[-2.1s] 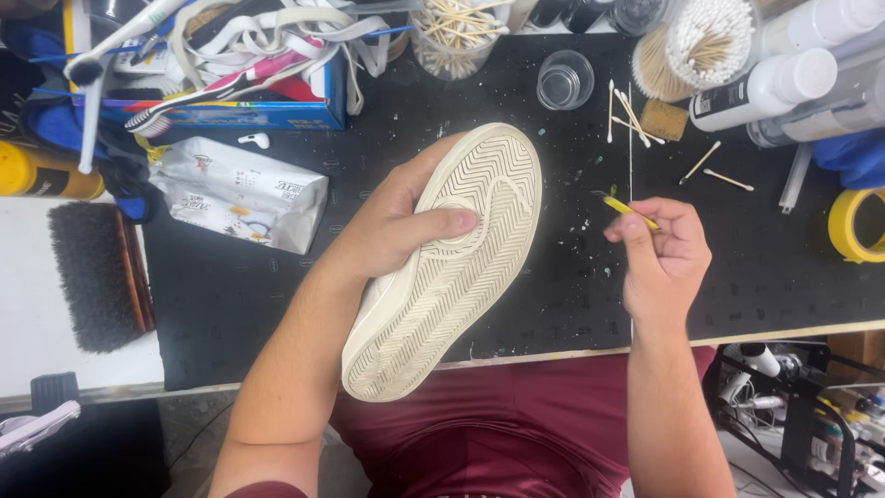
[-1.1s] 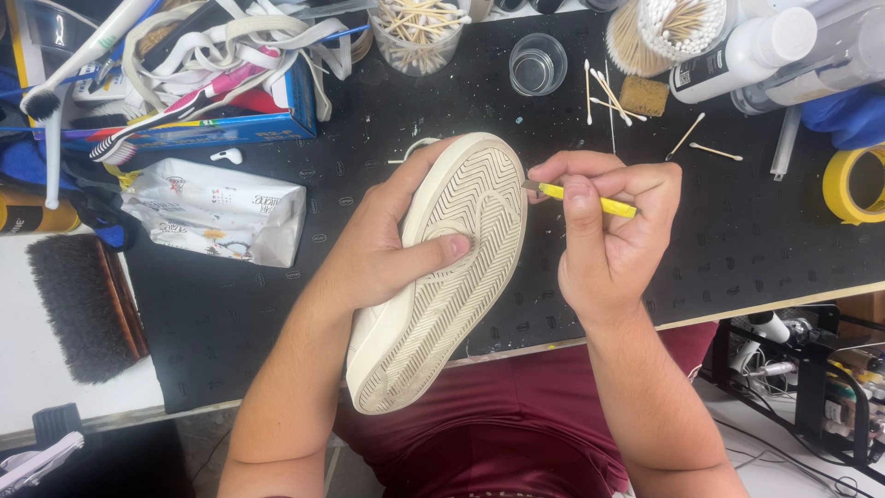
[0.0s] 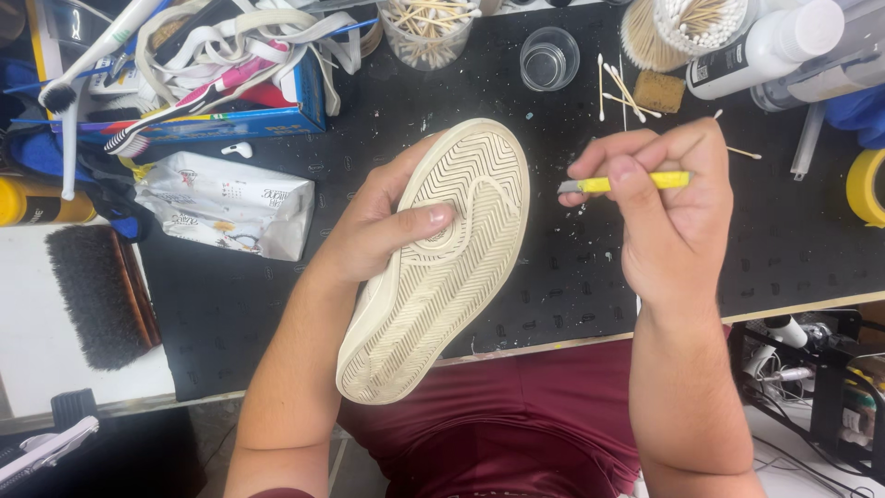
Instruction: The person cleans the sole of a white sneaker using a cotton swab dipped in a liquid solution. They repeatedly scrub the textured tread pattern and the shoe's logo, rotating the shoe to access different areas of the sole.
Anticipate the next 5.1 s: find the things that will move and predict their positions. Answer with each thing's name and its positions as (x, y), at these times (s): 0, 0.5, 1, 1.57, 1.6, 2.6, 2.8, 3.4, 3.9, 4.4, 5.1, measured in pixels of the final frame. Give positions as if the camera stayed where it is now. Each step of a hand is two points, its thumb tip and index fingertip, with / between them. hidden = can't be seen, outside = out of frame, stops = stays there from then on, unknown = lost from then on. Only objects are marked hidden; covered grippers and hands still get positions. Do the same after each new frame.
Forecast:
white sneaker: (437, 263) (441, 261) (439, 260) (462, 255) (461, 258) (565, 220) (555, 224) (560, 231) (531, 241) (503, 231) (477, 204)
yellow utility knife: (624, 183) (607, 197) (626, 216) (590, 228) (590, 228) hidden hidden hidden hidden hidden hidden
left hand: (447, 214)/(473, 139) (444, 204)/(467, 133) (394, 177)/(465, 127) (407, 178)/(424, 114) (421, 188)/(422, 118) (531, 306)/(497, 197) (527, 343)/(480, 247) (508, 337)/(481, 261) (461, 330)/(473, 245) (463, 316)/(393, 243) (352, 259)/(335, 207)
right hand: (626, 160)/(645, 167) (595, 183)/(618, 180) (611, 211)/(609, 203) (482, 323)/(483, 236) (475, 325)/(478, 239) (568, 294)/(531, 168) (559, 311)/(509, 206) (570, 312)/(513, 190) (600, 226)/(622, 113) (613, 180)/(595, 124) (592, 165)/(601, 104)

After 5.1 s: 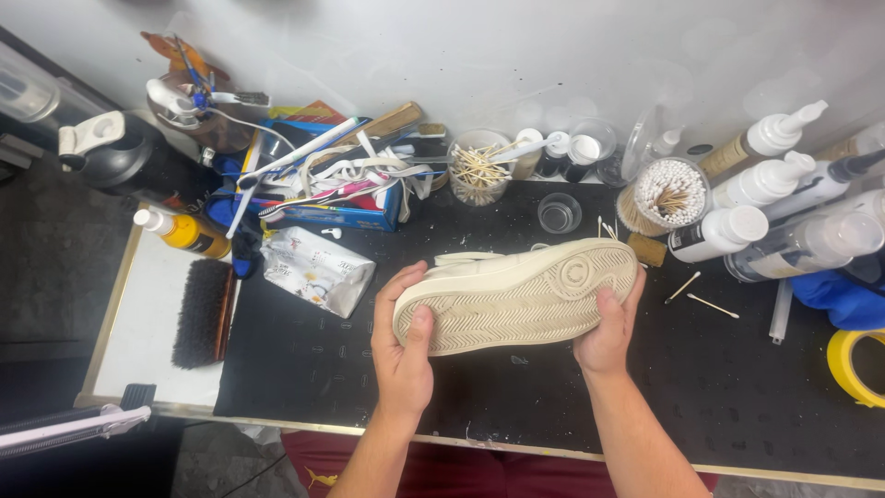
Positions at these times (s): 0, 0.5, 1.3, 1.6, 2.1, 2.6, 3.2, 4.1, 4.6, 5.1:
white sneaker: (514, 297) (509, 298) (546, 307) (563, 307) (560, 306) (509, 312) (517, 316) (549, 299) (581, 306) (454, 312)
left hand: (422, 308)/(420, 275) (433, 324)/(426, 289) (423, 353)/(458, 279) (398, 334)/(472, 266) (362, 327)/(453, 264) (304, 310)/(390, 261) (314, 314)/(399, 270) (405, 344)/(424, 305) (545, 357)/(521, 331) (439, 252)/(470, 250)
right hand: (607, 289)/(616, 250) (599, 272)/(594, 235) (657, 294)/(642, 238) (716, 310)/(671, 247) (738, 332)/(686, 247) (671, 365)/(636, 261) (664, 382)/(634, 264) (561, 370)/(565, 248) (596, 356)/(558, 287) (532, 326)/(528, 321)

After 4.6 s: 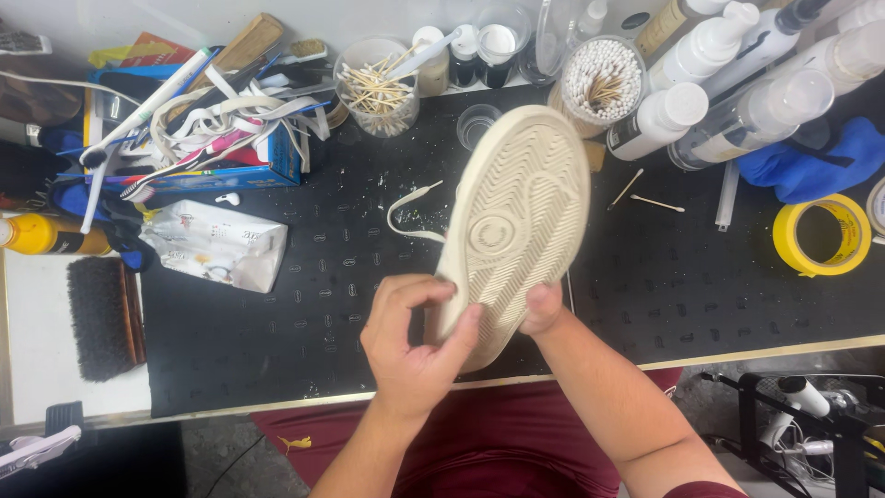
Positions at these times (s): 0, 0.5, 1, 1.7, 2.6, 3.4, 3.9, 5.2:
white sneaker: (512, 238) (383, 264) (385, 262) (382, 280) (351, 237) (318, 269) (370, 254) (369, 244)
wooden cotton swab: (535, 146) (535, 146) (535, 146) (516, 169) (531, 253) (422, 194) (462, 187) (467, 208)
left hand: (477, 304)/(445, 282) (349, 201)/(391, 189) (308, 184)/(407, 160) (300, 238)/(399, 171) (249, 232)/(298, 159) (234, 301)/(209, 270) (419, 295)/(371, 204) (416, 257)/(369, 197)
right hand: (535, 289)/(490, 217) (467, 266)/(465, 259) (574, 195)/(580, 185) (538, 186)/(539, 171) (560, 259)/(551, 259) (451, 188)/(438, 190) (491, 184)/(484, 182) (487, 207)/(483, 203)

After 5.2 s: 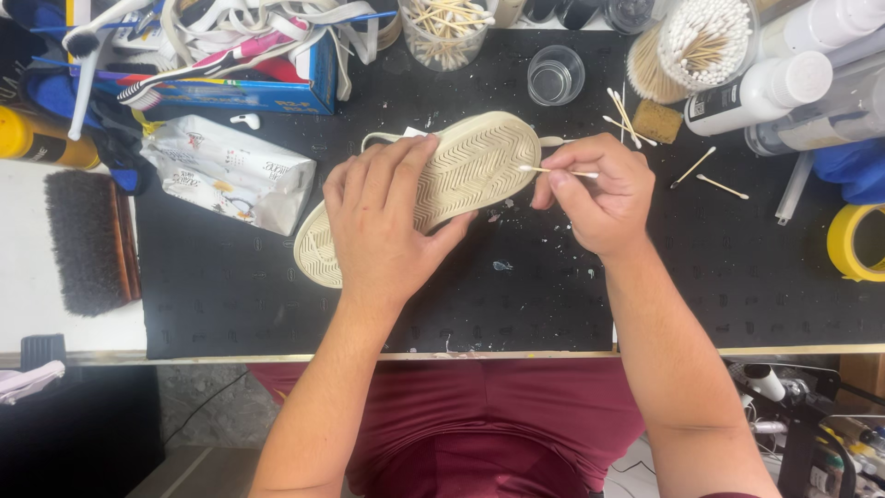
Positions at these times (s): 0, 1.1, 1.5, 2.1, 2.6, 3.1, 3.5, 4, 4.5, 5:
wooden cotton swab: (559, 172) (513, 202) (529, 183) (583, 94) (553, 181) (524, 193) (509, 205) stops
left hand: (466, 217)/(429, 140) (477, 207)/(435, 124) (477, 207)/(437, 124) (479, 214)/(440, 130) (472, 212)/(435, 131) (478, 212)/(445, 128) stops
right hand: (556, 169)/(552, 164) (501, 196)/(507, 190) (512, 182)/(517, 180) (569, 90)/(580, 93) (535, 170)/(537, 165) (508, 190)/(517, 188) (504, 196)/(511, 194) stops

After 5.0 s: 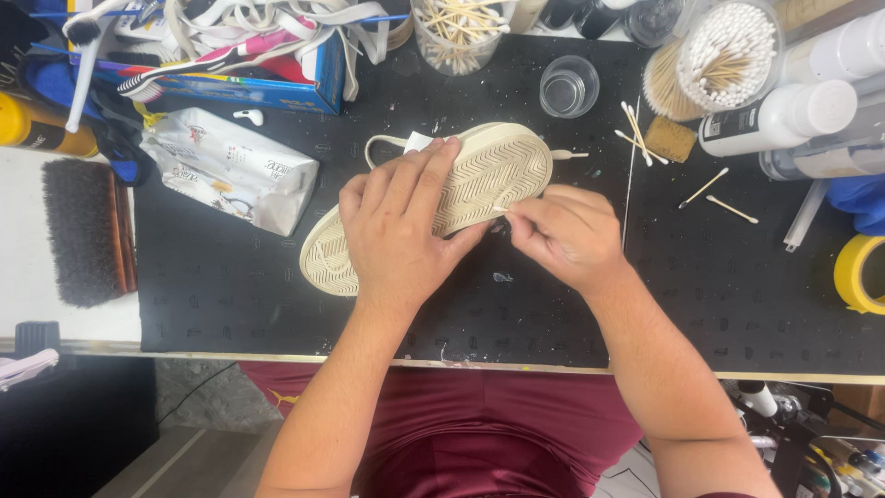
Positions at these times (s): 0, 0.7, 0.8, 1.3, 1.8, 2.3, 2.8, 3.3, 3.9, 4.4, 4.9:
wooden cotton swab: (516, 214) (599, 92) (597, 92) (557, 200) (517, 219) (519, 217) (518, 221) (515, 217) (520, 215) (540, 207) (540, 208)
right hand: (513, 207)/(519, 202) (584, 86)/(600, 92) (579, 84)/(596, 91) (539, 191)/(549, 187) (505, 213)/(514, 210) (507, 213)/(515, 209) (505, 216)/(514, 212) (504, 212)/(513, 211) (508, 210)/(520, 206) (523, 194)/(533, 199) (522, 194)/(533, 199)

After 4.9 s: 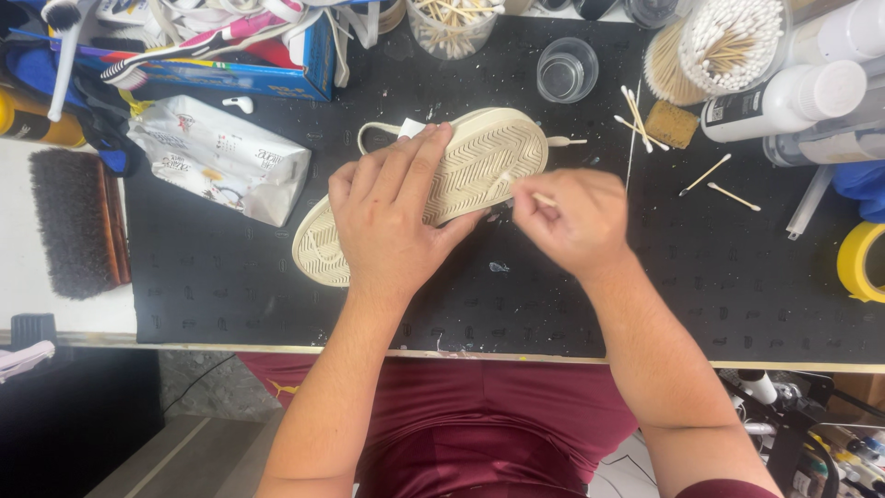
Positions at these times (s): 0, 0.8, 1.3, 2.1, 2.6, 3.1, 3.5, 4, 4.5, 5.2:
wooden cotton swab: (536, 196) (532, 191) (535, 192) (546, 178) (533, 184) (597, 138) (594, 133) (604, 81) (584, 76) (559, 183)
right hand: (517, 182)/(529, 188) (515, 179)/(529, 185) (517, 180)/(532, 185) (532, 166)/(541, 173) (522, 181)/(530, 171) (579, 135)/(594, 127) (592, 128)/(603, 104) (605, 85)/(612, 76) (574, 78)/(586, 76) (561, 191)/(568, 185)

